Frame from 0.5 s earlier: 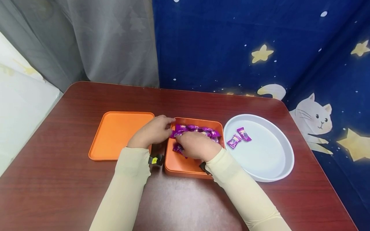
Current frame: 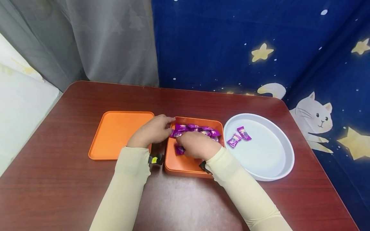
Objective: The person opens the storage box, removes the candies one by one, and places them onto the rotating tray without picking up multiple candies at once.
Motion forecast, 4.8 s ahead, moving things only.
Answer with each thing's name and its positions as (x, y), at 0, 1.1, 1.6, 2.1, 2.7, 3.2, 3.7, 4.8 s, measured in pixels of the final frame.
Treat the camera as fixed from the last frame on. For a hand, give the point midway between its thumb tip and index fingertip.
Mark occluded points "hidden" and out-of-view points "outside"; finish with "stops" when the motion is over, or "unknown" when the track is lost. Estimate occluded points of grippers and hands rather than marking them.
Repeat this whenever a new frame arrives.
purple wrapped candy: (180, 150) (180, 149) (182, 143) (188, 139) (197, 132) (200, 135) (204, 134) (237, 127)
right hand: (177, 151) (176, 148) (177, 144) (184, 139) (190, 134) (192, 137) (196, 135) (231, 128)

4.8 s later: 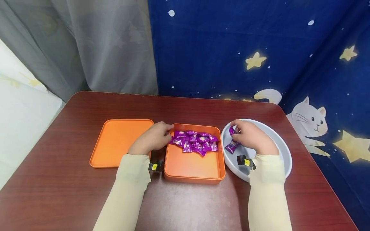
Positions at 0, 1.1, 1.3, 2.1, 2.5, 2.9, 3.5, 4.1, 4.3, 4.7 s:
purple wrapped candy: (233, 132) (236, 138) (236, 138) (236, 141) stops
right hand: (228, 132) (232, 139) (233, 138) (233, 133) (225, 131) (215, 131) (199, 135) (186, 140) (185, 142) (186, 145)

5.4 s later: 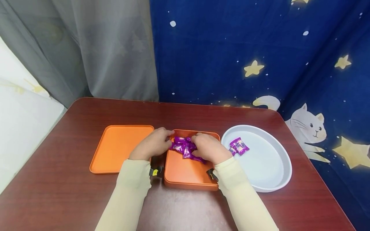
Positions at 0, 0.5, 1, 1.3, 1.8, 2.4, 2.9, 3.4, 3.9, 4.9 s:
purple wrapped candy: hidden hidden hidden (191, 142) (192, 144) (195, 140) (202, 137) (217, 132) (235, 132) (246, 134)
right hand: (188, 149) (189, 149) (190, 146) (187, 147) (189, 148) (192, 143) (199, 137) (212, 134) (232, 131) (241, 136)

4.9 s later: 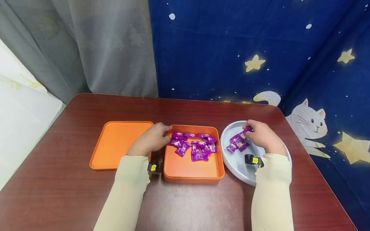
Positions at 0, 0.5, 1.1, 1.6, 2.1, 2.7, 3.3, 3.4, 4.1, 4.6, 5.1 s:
purple wrapped candy: (247, 131) (248, 132) (250, 135) (253, 148) stops
right hand: (242, 132) (243, 134) (244, 137) (243, 136) (240, 133) (219, 130) (199, 136) (198, 137) (194, 143) (193, 145) (195, 141)

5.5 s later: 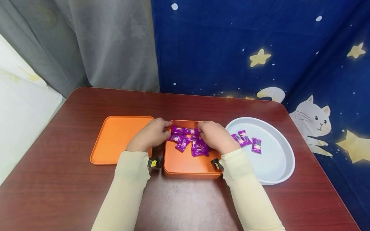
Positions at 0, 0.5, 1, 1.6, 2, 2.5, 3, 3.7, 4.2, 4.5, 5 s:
purple wrapped candy: (199, 133) hidden hidden (198, 133) (199, 130) (201, 130) (200, 129) (201, 129) (203, 128) (209, 124) (226, 122)

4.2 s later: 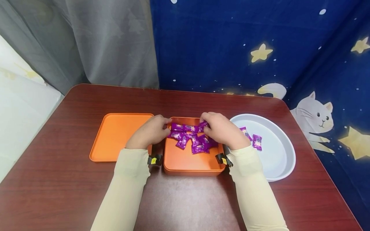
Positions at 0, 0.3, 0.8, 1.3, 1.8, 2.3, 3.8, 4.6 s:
purple wrapped candy: (203, 125) (209, 121) (226, 119) (242, 123) (245, 126) (244, 128) hidden (240, 130)
right hand: (199, 127) (205, 124) (222, 120) (237, 124) (241, 128) (241, 129) (222, 123) (194, 132)

